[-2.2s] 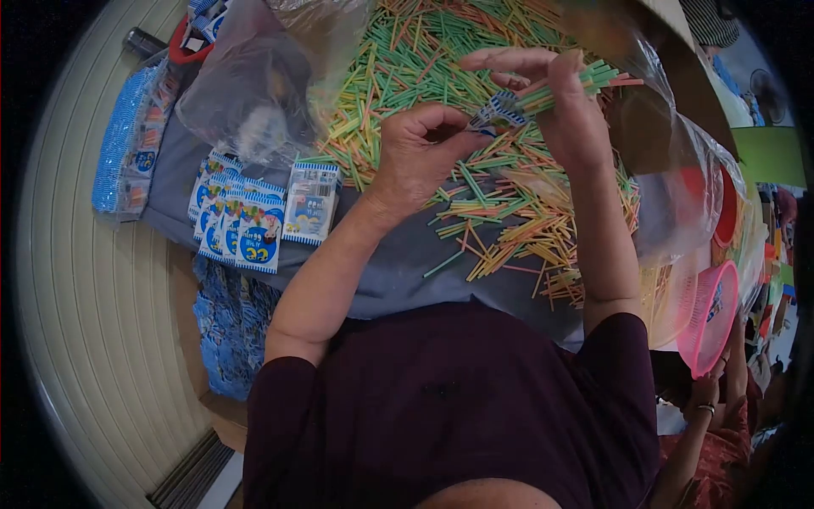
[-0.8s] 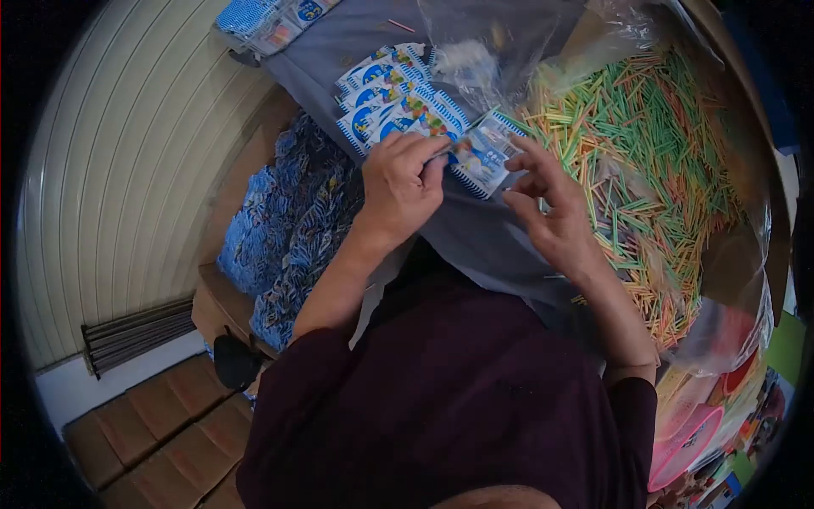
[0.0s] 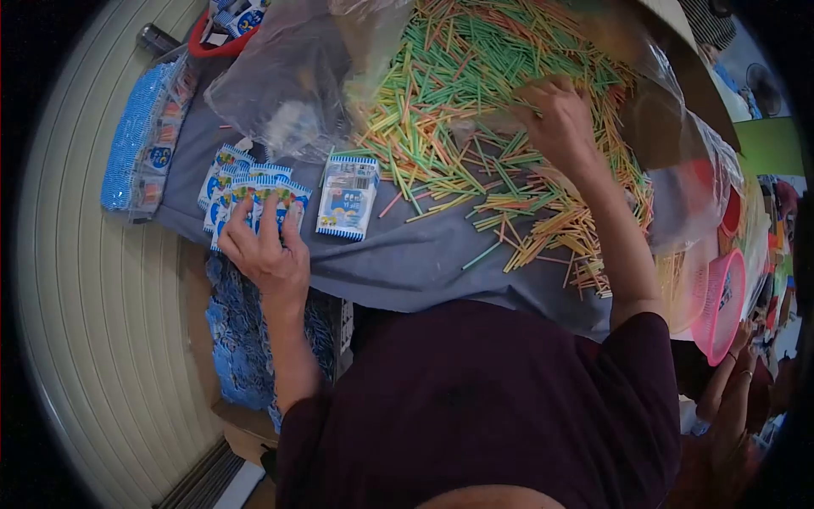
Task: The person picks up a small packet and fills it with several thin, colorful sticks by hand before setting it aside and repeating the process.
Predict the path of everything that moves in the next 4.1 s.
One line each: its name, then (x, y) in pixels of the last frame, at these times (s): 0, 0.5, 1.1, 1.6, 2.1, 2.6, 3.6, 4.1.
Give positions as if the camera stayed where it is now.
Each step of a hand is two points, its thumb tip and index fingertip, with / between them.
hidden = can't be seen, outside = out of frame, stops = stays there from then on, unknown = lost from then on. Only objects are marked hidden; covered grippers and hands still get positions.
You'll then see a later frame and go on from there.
small blue and white packet: (347, 196) (347, 196) (347, 178) (339, 186) (347, 185) (401, 145) (527, 76) (501, 100)
bunch of thin colorful sticks: hidden hidden hidden (496, 59) (550, 40) (569, 58) (552, 33) hidden
left hand: (284, 210)/(274, 193) (363, 203)/(361, 202) (355, 204)/(360, 192) (347, 203)/(354, 187) (342, 205)/(342, 198) (391, 172)/(381, 165) (535, 63)/(535, 55) (505, 68)/(514, 69)
right hand: (512, 112)/(510, 96) (483, 83)/(484, 72) (487, 72)/(486, 63) (518, 74)/(508, 52) (518, 35)/(501, 42) (558, 23)/(494, 37) (545, 45)/(507, 19) (521, 88)/(507, 53)

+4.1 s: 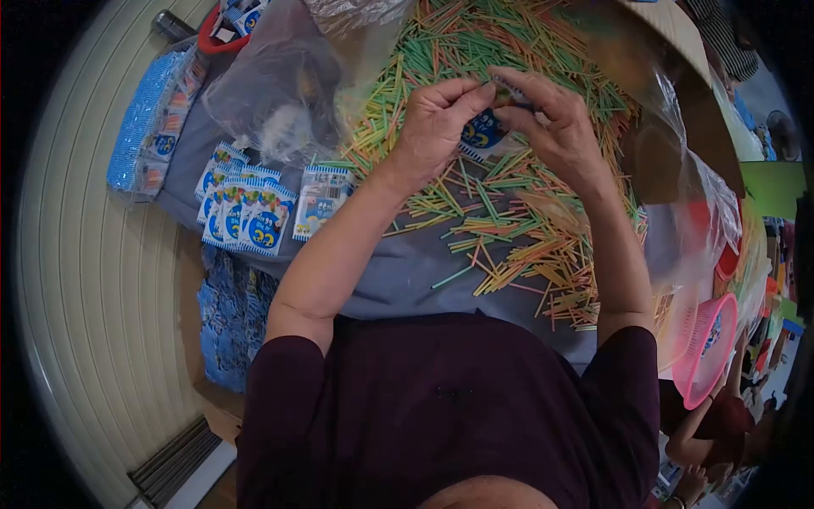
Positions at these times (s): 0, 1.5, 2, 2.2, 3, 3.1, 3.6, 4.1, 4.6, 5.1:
small blue and white packet: (485, 125) (272, 224) (272, 224) (272, 224) (272, 224) (272, 224) (272, 224) (272, 224) hidden hidden
small blue and white packet: (322, 201) (326, 192) (332, 193) (337, 191) (481, 127) (505, 121) (526, 110) (475, 115) (276, 225) (276, 223)
bunch of thin colorful sticks: hidden (499, 74) (549, 59) (582, 76) (596, 96) (601, 95) (557, 88) hidden hidden hidden
left hand: (487, 92)/(499, 94) (331, 205)/(329, 203) (341, 219)/(345, 213) (331, 210)/(333, 205) (457, 143)/(454, 137) (481, 139)/(479, 130) (505, 115)/(507, 104) (447, 127)/(452, 115) (275, 233)/(264, 223) (343, 214)/(336, 200)
right hand: (503, 114)/(490, 76) (497, 89)/(506, 72) (523, 62)/(512, 68) (545, 52)/(531, 55) (621, 60)/(576, 59) (624, 61)/(574, 61) (588, 59)/(509, 31) (528, 110)/(537, 67) (421, 188)/(412, 165) (495, 106)/(507, 99)

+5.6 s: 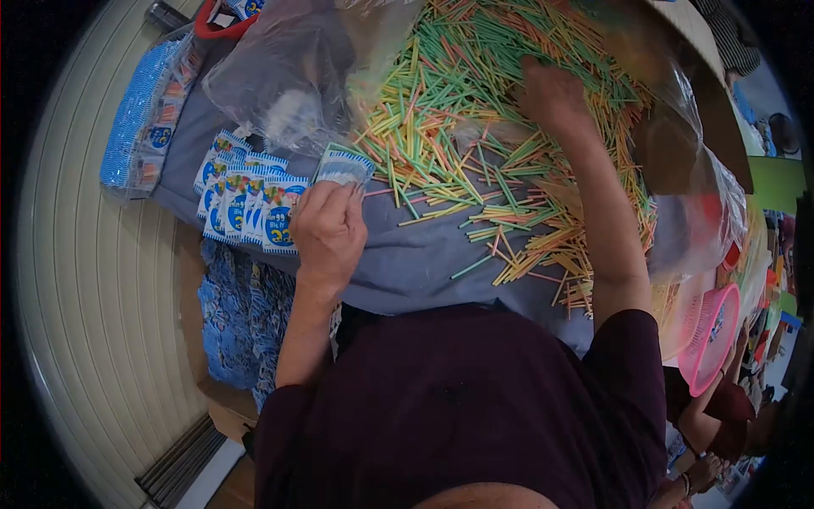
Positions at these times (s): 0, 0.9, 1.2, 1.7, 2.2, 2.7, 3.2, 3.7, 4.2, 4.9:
small blue and white packet: (342, 172) (346, 186) (347, 181) (426, 144) (543, 115) (543, 93) (539, 84) (543, 80) (499, 99) (459, 120)
bunch of thin colorful sticks: hidden (522, 78) (572, 72) (581, 79) (627, 93) (626, 66) (585, 56) hidden hidden hidden
left hand: (354, 198)/(354, 188) (347, 211)/(347, 200) (344, 216)/(346, 203) (412, 172)/(395, 169) (531, 134)/(522, 125) (523, 111)/(519, 99) (528, 103)/(526, 90) (527, 84)/(527, 76) (475, 96)/(486, 94) (431, 128)/(440, 120)
right hand: (529, 89)/(529, 69) (537, 96)/(533, 65) (539, 61)/(532, 56) (579, 52)/(535, 54) (623, 64)/(554, 58) (621, 38)/(558, 41) (562, 38)/(516, 53) (567, 28)/(518, 22) (571, 75)/(533, 25) (488, 99)/(469, 90)

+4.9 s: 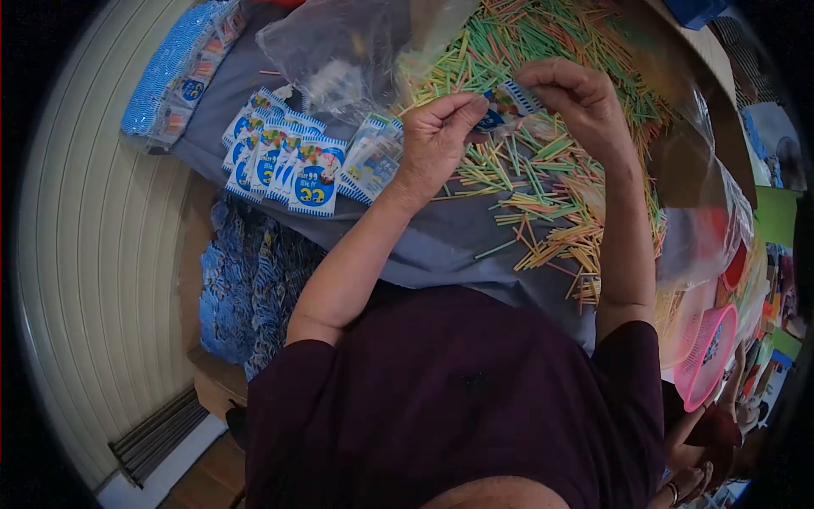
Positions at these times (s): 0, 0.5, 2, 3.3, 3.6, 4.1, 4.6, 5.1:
small blue and white packet: (506, 104) (474, 104) (316, 165) stops
small blue and white packet: (378, 160) (378, 160) (388, 149) (375, 154) (409, 146) (544, 120) (540, 112) (537, 114)
left hand: (482, 106)/(489, 102) (451, 102)/(466, 100) (389, 177)/(390, 168) (364, 174)/(369, 163) (391, 159)/(390, 149) (532, 132)/(526, 122) (528, 122)/(524, 112) (525, 118)/(521, 109)
right hand: (535, 89)/(521, 78) (498, 89)/(471, 60) (599, 119)/(603, 109) (626, 89)/(611, 81) (608, 88)/(590, 89) (647, 91)/(605, 96) (653, 80)/(622, 61) (621, 60)/(586, 49)

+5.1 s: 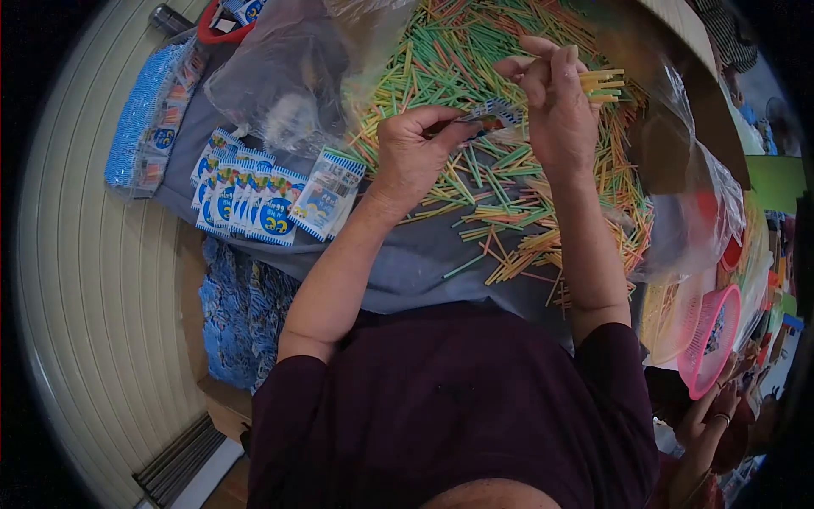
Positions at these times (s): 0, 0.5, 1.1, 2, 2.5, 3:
small blue and white packet: (490, 120) (493, 110) (509, 82) (449, 149) (463, 124) (460, 129)
bunch of thin colorful sticks: (588, 87) (548, 91) (530, 65) hidden hidden hidden
left hand: (472, 129)/(468, 120) (470, 124)/(473, 108) (494, 98)/(495, 88) (421, 166)/(425, 146) (436, 128)/(445, 111) (443, 142)/(450, 126)
right hand: (566, 48)/(524, 42) (536, 57)/(481, 64) (558, 27)/outside (554, 120)/(544, 112) (521, 121)/(515, 108) (511, 126)/(484, 103)

